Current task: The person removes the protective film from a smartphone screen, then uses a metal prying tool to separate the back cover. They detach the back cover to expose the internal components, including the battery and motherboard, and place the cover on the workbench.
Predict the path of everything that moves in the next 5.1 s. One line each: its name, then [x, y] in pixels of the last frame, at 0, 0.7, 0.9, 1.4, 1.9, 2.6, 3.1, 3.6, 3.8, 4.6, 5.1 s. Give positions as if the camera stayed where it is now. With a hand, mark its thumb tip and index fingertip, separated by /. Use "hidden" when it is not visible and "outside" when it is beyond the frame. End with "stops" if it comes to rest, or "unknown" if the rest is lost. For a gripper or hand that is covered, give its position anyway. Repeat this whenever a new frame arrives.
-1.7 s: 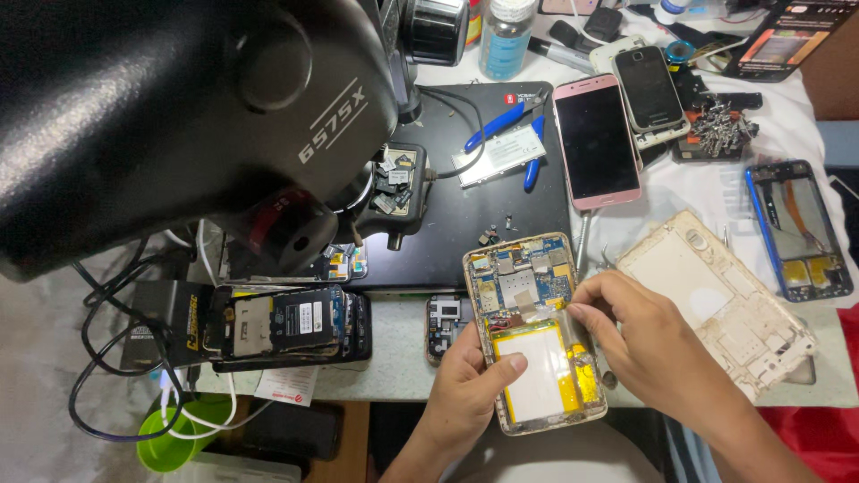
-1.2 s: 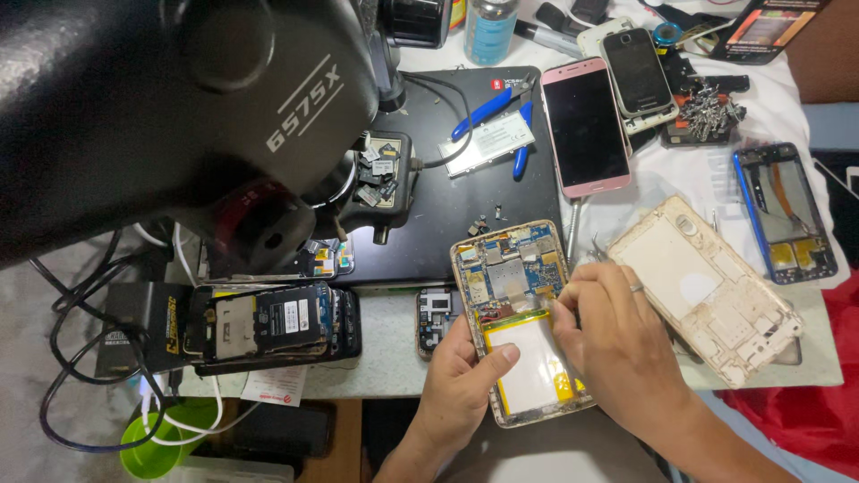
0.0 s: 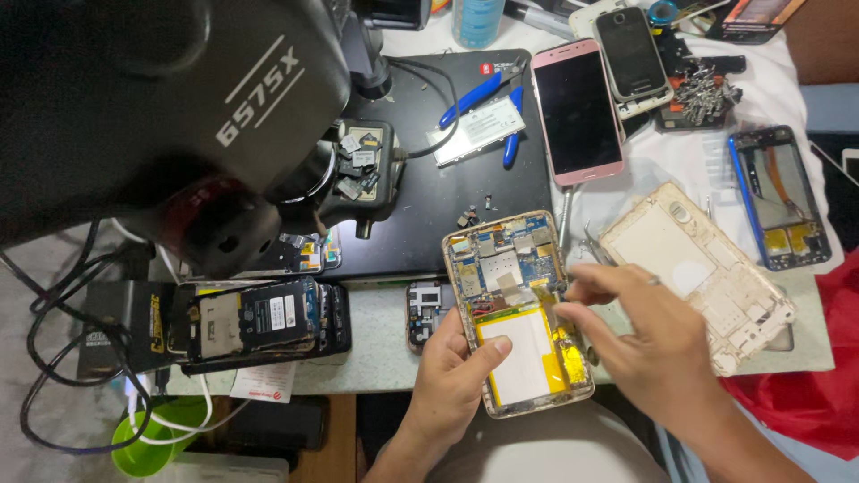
opened tablet with exposed battery and motherboard: [518, 314] [517, 308] [518, 308] [514, 308] [506, 303] [502, 304] [501, 303] [502, 303] stops
slim metal hand tool: hidden [592, 321] hidden hidden hidden [573, 312] [571, 311] [569, 310] [564, 311] hidden hidden
right hand: [567, 311]/[581, 271] [567, 320]/[583, 305] [569, 315]/[578, 300] [544, 322]/[563, 320] [537, 340]/[534, 313] [551, 296]/[563, 287] [551, 293]/[561, 285] [547, 295]/[561, 289] [547, 295]/[559, 293] [558, 316]/[541, 275] [557, 330]/[541, 285]

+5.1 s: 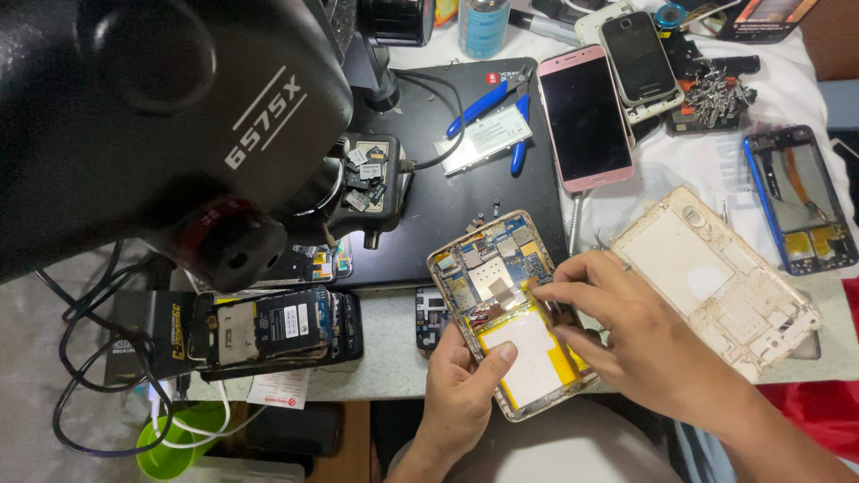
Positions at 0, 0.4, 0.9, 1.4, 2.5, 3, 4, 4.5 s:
opened tablet with exposed battery and motherboard: [510, 315] [506, 317] [505, 319] [506, 321] [519, 330] stops
right hand: [561, 336]/[544, 292] [546, 358]/[532, 296] [564, 344]/[533, 297] [559, 344]/[535, 310] [558, 351]/[547, 315] [558, 350]/[554, 322] [558, 338]/[549, 305] [554, 341]/[540, 313]

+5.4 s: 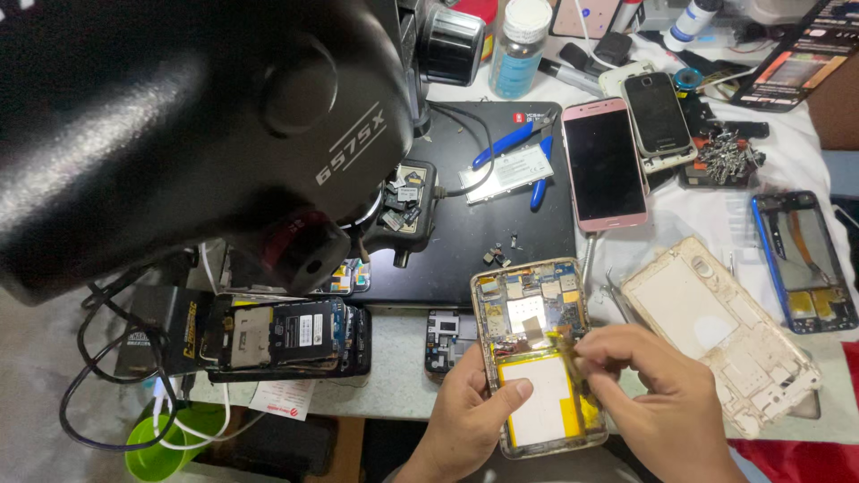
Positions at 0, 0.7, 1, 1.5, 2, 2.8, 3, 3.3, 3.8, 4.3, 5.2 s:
left hand: [525, 388]/[527, 342] [530, 395]/[535, 346] stops
right hand: [593, 372]/[590, 355] [558, 311]/[561, 295] [551, 312]/[558, 295] [553, 307]/[559, 297] [560, 306]/[556, 276] [555, 301]/[553, 289] [554, 299]/[556, 290] [558, 296]/[559, 289] [562, 302]/[547, 275] [560, 299]/[551, 282] [552, 308]/[552, 284]

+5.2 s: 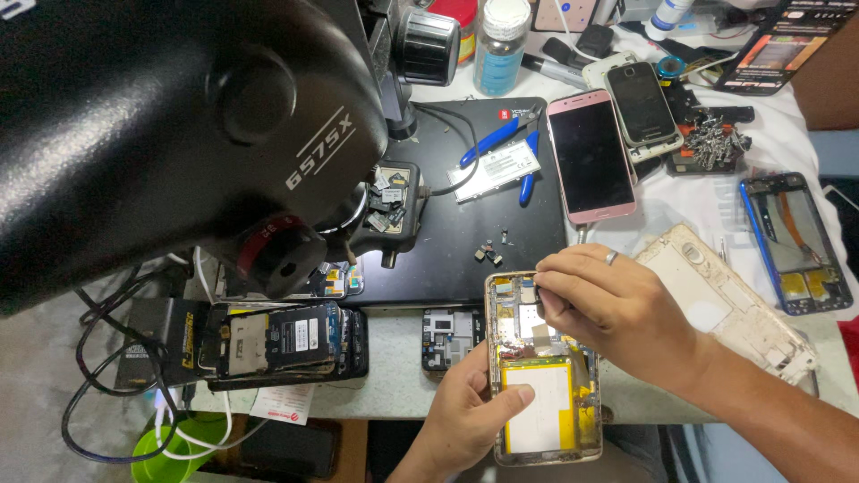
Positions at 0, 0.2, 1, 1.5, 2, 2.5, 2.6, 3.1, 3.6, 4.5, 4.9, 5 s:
small camera module with copper flex cable: hidden hidden hidden hidden hidden hidden hidden hidden hidden [555, 237] [574, 246] [578, 245]
right hand: [546, 302]/[544, 278] [551, 295]/[549, 269] [547, 292]/[542, 273] [542, 296]/[541, 279] [555, 290]/[541, 268] [575, 325]/[535, 290] [575, 329]/[535, 291] [574, 333]/[545, 300] [572, 323]/[543, 286] [566, 238]/[562, 234] [585, 241]/[574, 235] [596, 235]/[581, 232]

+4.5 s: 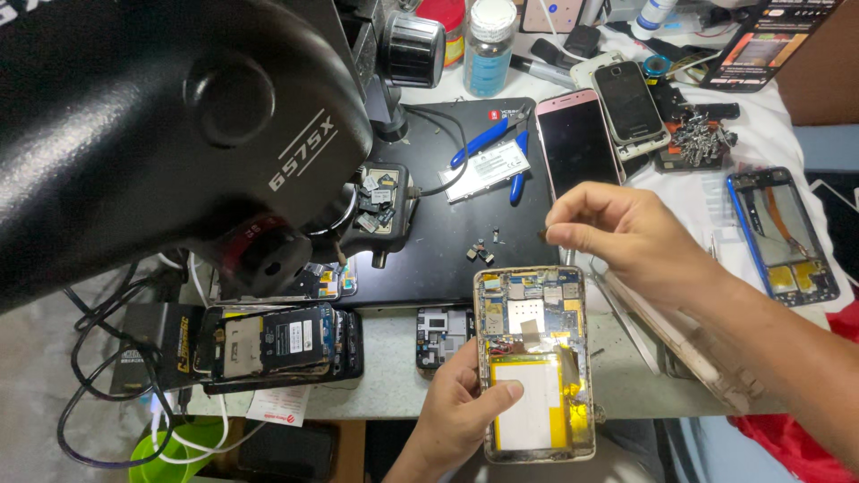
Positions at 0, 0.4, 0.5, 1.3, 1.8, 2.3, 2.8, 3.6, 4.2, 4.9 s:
small camera module with copper flex cable: [544, 236] [561, 246] [565, 245] [499, 232] [475, 228] stops
right hand: [555, 237]/[552, 233] [575, 240]/[564, 234] [585, 234]/[571, 231] [511, 231]/[511, 221] [536, 264]/[523, 253] [506, 310]/[504, 298] [508, 308]/[511, 297] [532, 285]/[518, 263] [521, 291]/[480, 296] [510, 297]/[492, 296]

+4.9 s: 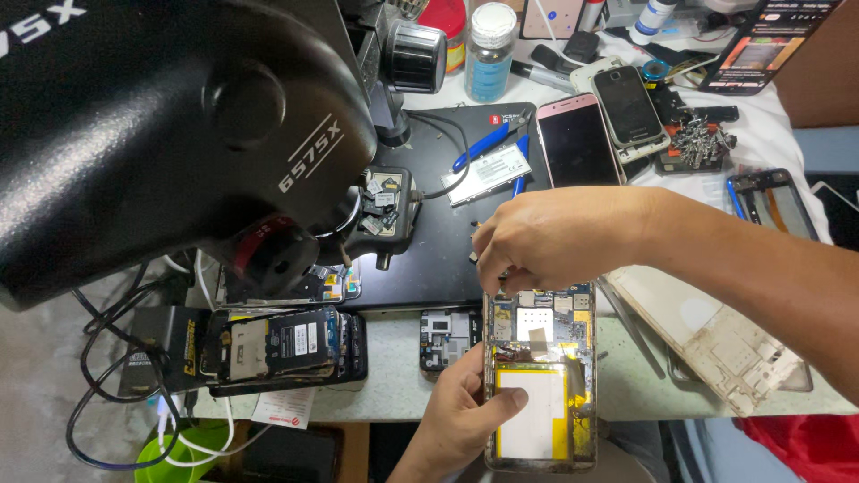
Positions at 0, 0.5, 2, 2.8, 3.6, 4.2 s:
opened tablet with exposed battery and motherboard: [540, 373] [539, 374] [539, 378] [537, 380] [469, 352] [486, 352]
beige tablet back cover: [702, 329] [702, 329] [702, 329] [702, 329] [712, 304] [800, 259]
slim metal hand tool: hidden hidden [571, 236] [712, 372] [732, 334] [746, 307]
left hand: [523, 395]/[531, 354] [523, 400]/[534, 355] [524, 398]/[533, 351] [522, 398]/[522, 354] [454, 374]/[453, 329] [473, 373]/[469, 330]
right hand: [512, 299]/[494, 298] [508, 286]/[510, 286] [525, 255]/[512, 229] [684, 368]/[681, 346] [699, 325]/[753, 260] [764, 325]/outside

